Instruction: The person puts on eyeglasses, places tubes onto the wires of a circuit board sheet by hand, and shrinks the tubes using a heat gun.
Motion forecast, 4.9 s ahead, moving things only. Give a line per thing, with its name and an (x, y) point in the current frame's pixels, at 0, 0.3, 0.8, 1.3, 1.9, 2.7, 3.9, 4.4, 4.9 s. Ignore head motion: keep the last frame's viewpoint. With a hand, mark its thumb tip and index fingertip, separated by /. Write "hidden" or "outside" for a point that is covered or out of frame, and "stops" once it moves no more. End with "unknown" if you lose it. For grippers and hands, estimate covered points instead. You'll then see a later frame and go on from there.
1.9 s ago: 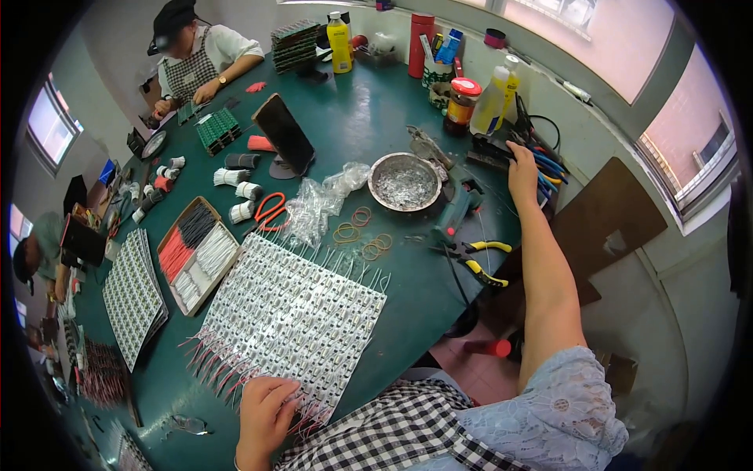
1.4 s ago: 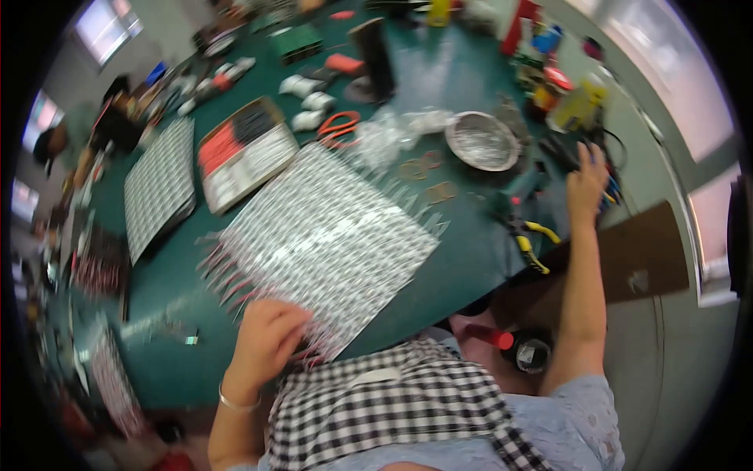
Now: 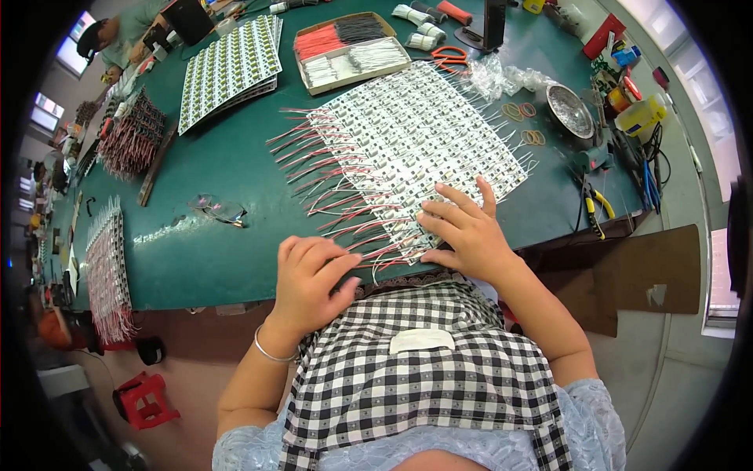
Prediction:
thin-framed eyeglasses: (220, 212) (220, 212) (209, 208) (212, 209) (409, 259) (563, 265) hidden hidden hidden
left hand: (352, 284)/(356, 260) (334, 267)/(350, 237) (207, 233)/(210, 220) (205, 224)/(200, 217) (367, 275)/(366, 262) (404, 321)/(373, 323) unknown
right hand: (427, 257)/(424, 221) (431, 260)/(429, 223) (257, 231)/(241, 225) (241, 217)/(235, 210) (458, 251)/(448, 242) (620, 327)/(614, 290) (488, 30)/(531, 17) (485, 28)/(525, 11) (603, 134)/(634, 137)

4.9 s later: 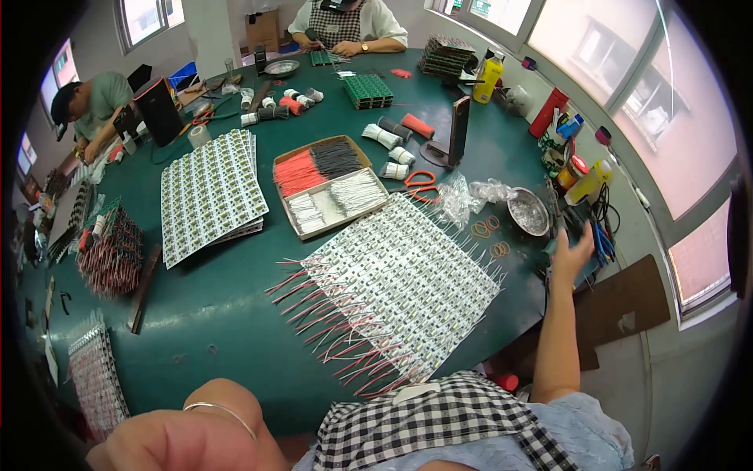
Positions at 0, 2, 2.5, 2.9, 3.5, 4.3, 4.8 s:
green soldering gun: (562, 235) (586, 231) (578, 227) (578, 226) (575, 231) (538, 286) (536, 267)
right hand: (558, 226)/(585, 218) (578, 239)/(563, 241) (574, 238)/(557, 235) (569, 239)/(554, 239) (566, 241)/(551, 242) (531, 297)/(513, 309) (523, 290)/(512, 289)

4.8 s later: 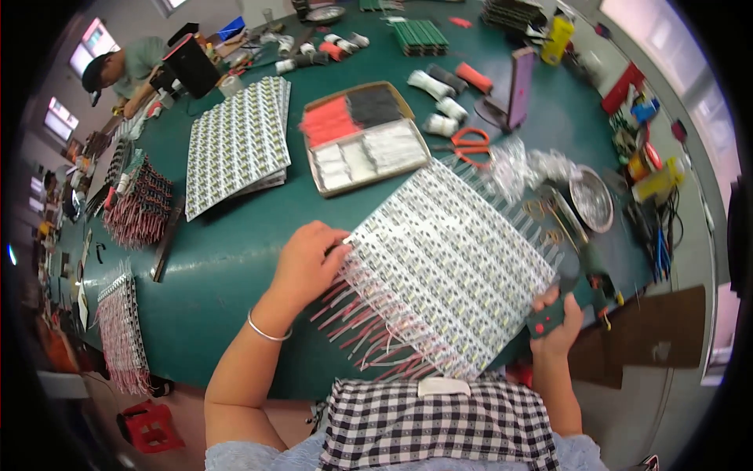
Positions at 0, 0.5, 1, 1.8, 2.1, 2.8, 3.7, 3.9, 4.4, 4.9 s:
green soldering gun: (592, 271) (593, 272) (598, 283) (607, 294) (604, 295) (603, 289) stops
left hand: (345, 252)/(344, 239) (391, 229)/(379, 223) (354, 277)/(353, 273) (399, 312)/(396, 305) (374, 337)/(363, 328) (411, 362)/(410, 355) (451, 380)/(459, 374) (409, 397)/(425, 392) (442, 328)/(448, 319) (439, 319)/(439, 313)
right hand: (572, 295)/(559, 290) (571, 303)/(560, 291) (573, 309)/(568, 293) (582, 312)/(574, 303) (580, 312)/(574, 300) (578, 306)/(574, 292) (579, 305)/(575, 293) (580, 305)/(575, 296) (585, 307)/(567, 305) (588, 308)/(567, 308)

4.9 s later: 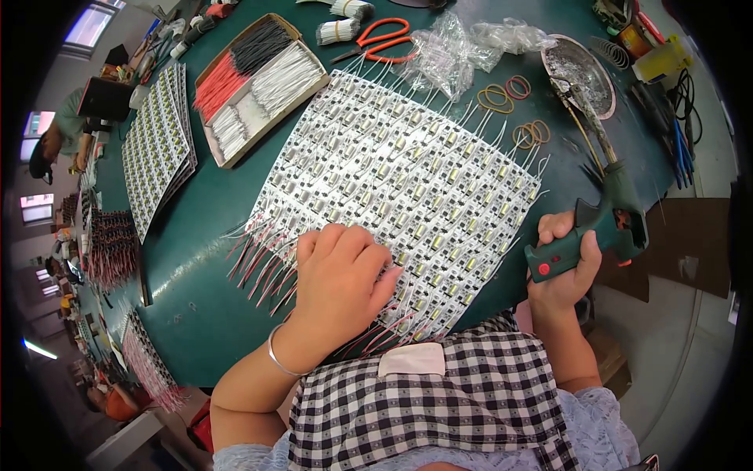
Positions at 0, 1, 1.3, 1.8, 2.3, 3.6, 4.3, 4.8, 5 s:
green soldering gun: (619, 198) (622, 198) (621, 198) (620, 197) (639, 195) (631, 30) (637, 88) stops
left hand: (388, 271)/(384, 265) (401, 293)/(418, 264) (395, 288)/(412, 267) (373, 320)/(380, 316) (382, 329)/(388, 288) (245, 42)/(247, 38) (272, 38)/(276, 35) stops
right hand: (597, 232)/(567, 233) (600, 232)/(570, 232) (599, 231)/(569, 234) (598, 229)/(571, 230) (607, 225)/(594, 211) (613, 115)/(593, 59) (615, 145)/(609, 111) (609, 143)/(605, 111) (610, 148)/(607, 116)

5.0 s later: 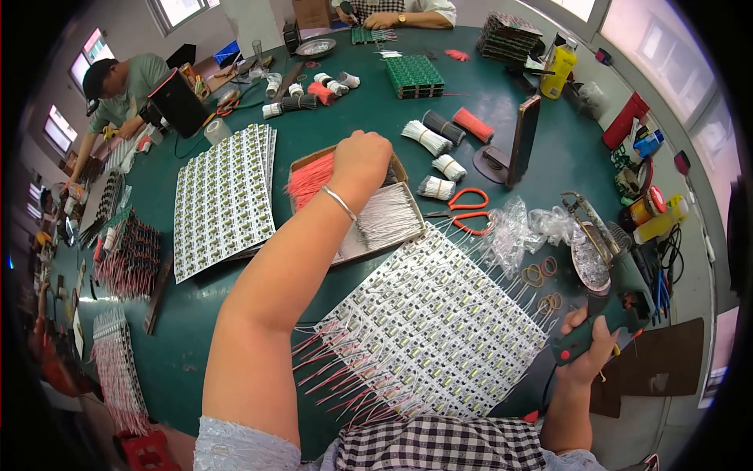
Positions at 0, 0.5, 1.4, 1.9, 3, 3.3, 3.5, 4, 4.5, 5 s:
green soldering gun: (625, 280) (624, 307) (425, 362) (536, 312) (465, 353) (468, 352) (481, 348) (458, 352) (617, 250) (482, 344)
small bunch of black wires: (384, 155) (401, 276) (443, 433) (332, 394) (408, 389) (409, 391) (414, 390) (416, 397) (329, 310) (345, 305)
left hand: (373, 157)/(376, 157) (390, 283)/(399, 276) (456, 432)/(458, 428) (327, 393)/(335, 387) (401, 395)/(410, 392) (405, 398)/(407, 397) (411, 399)/(421, 394) (417, 403)/(428, 397) (312, 311)/(324, 302) (334, 312)/(342, 307)
right hand: (599, 319)/(602, 296) (584, 349)/(593, 317) (447, 398)/(450, 379) (506, 367)/(509, 351) (443, 411)/(433, 368) (446, 409)/(439, 366) (459, 403)/(447, 361) (446, 406)/(436, 354) (569, 311)/(579, 247) (459, 379)/(459, 342)

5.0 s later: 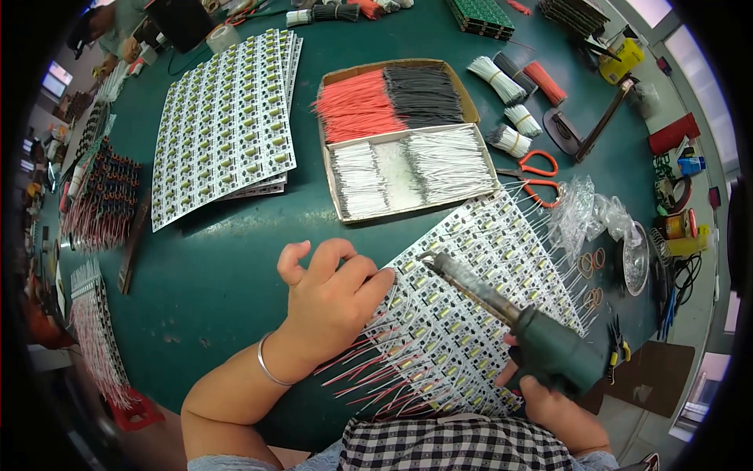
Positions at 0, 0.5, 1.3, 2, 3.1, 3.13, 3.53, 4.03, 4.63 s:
green soldering gun: (545, 340) (513, 342) (531, 343) (560, 345) (543, 355) (545, 353) (558, 359) (523, 369) (520, 372)
small bunch of black wires: (387, 273) (392, 272) (393, 269) (405, 284) (403, 281) (404, 281) (408, 284) (413, 298) (415, 297)
left hand: (371, 281)/(383, 276) (375, 279)/(387, 274) (375, 279)/(387, 275) (388, 300)/(399, 294) (387, 300)/(400, 290) (387, 300)/(399, 290) (388, 309)/(401, 296) (399, 323)/(409, 308) (399, 320)/(411, 306)
right hand: (520, 381)/(514, 331) (491, 381)/(489, 348) (496, 381)/(497, 342) (535, 381)/(530, 336) (510, 388)/(506, 349) (515, 387)/(510, 348) (530, 392)/(526, 351) (505, 398)/(501, 368) (503, 394)/(500, 365)

